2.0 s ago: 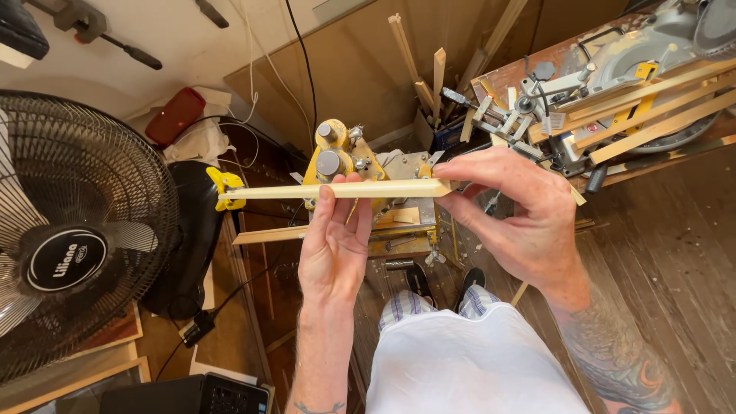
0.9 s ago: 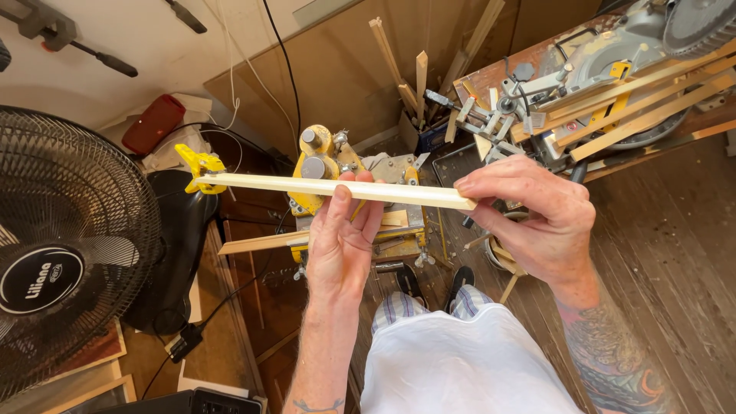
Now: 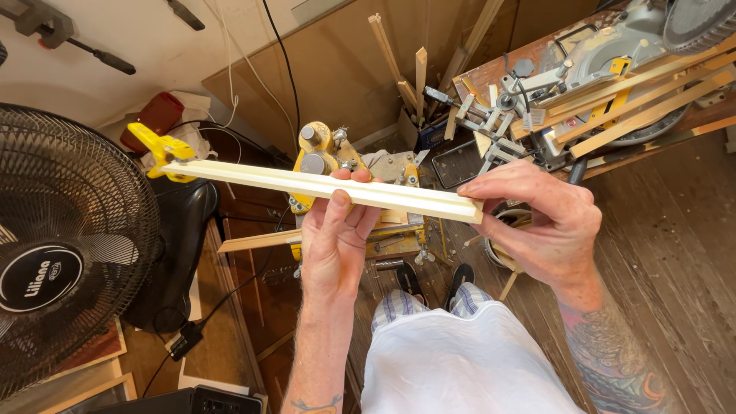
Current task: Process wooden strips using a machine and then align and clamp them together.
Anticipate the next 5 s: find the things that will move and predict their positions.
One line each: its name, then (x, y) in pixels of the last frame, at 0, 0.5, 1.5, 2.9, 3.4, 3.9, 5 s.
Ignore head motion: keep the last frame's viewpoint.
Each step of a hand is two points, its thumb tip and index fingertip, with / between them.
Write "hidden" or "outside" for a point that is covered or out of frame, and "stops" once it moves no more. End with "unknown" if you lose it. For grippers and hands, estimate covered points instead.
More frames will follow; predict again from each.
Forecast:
yellow spring clamp: (167, 153) (133, 138) (313, 115) (633, 213) outside outside hidden
pale grooved wooden strip: (324, 191) (308, 192) (407, 208) (563, 307) outside outside outside
thin flat wooden strip: (324, 181) (308, 179) (413, 201) hidden hidden hidden hidden
left hand: (341, 195)/(348, 173) (335, 203)/(339, 175) (476, 267)/(472, 244) (534, 368)/(549, 341) outside outside unknown
right hand: (463, 203)/(469, 192) (457, 221)/(469, 210) (425, 249)/(413, 189) (554, 327)/(574, 292) outside outside outside

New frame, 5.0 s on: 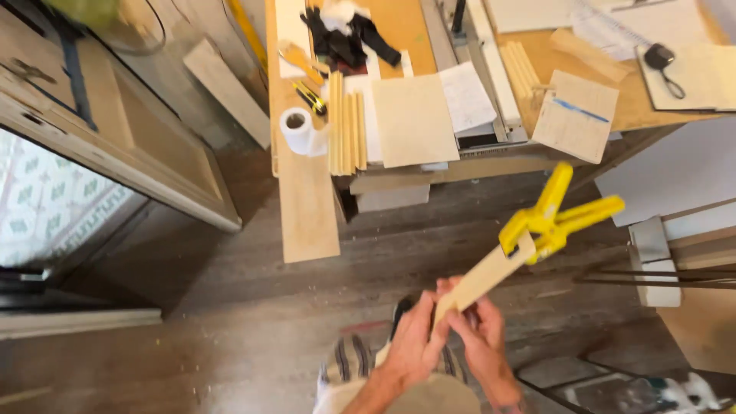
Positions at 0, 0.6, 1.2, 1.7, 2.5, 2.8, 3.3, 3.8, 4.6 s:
yellow spring clamp: (541, 222) (552, 76) (512, 44) (497, 25) (383, 101) (343, 129) outside outside outside
pale grooved wooden strip: (469, 292) (494, 168) (468, 135) (459, 119) (372, 183) (353, 233) outside outside outside
thin flat wooden strip: hidden hidden hidden hidden (368, 183) (349, 233) outside outside outside
left hand: (448, 321)/(447, 311) (464, 191)/(466, 186) (437, 156)/(436, 152) (441, 147)/(436, 142) (379, 201)/(383, 210) (361, 259)/(367, 262) outside outside outside
right hand: (448, 315)/(450, 287) (471, 196)/(472, 178) (439, 164)/(446, 146) (435, 146)/(440, 131) (407, 116)/(380, 122) (351, 93)/(310, 120) (127, 386)/(114, 412) outside outside

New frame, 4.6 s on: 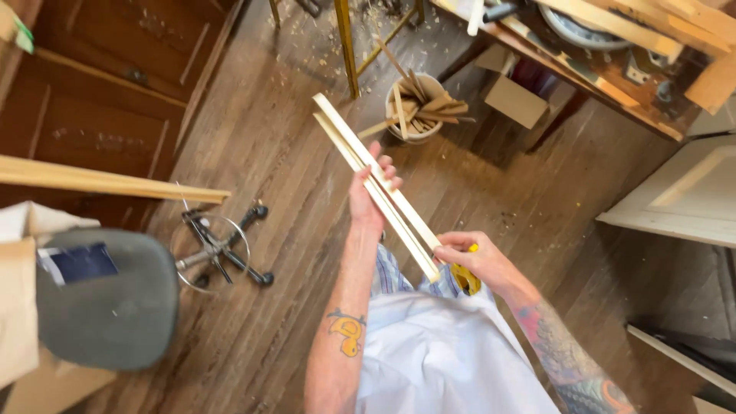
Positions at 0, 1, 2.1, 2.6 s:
yellow spring clamp: (465, 274) (443, 113) outside outside
pale grooved wooden strip: (375, 200) (297, 140) (305, 74) (288, 51)
thin flat wooden strip: (382, 176) (437, 90) hidden hidden
left hand: (372, 171)/(376, 150) (311, 145)/(320, 140) (301, 66)/(312, 71) (277, 41)/(293, 35)
right hand: (436, 254)/(430, 244) (446, 98)/(441, 110) (434, 9)/(439, 9) (411, 32)/(403, 20)

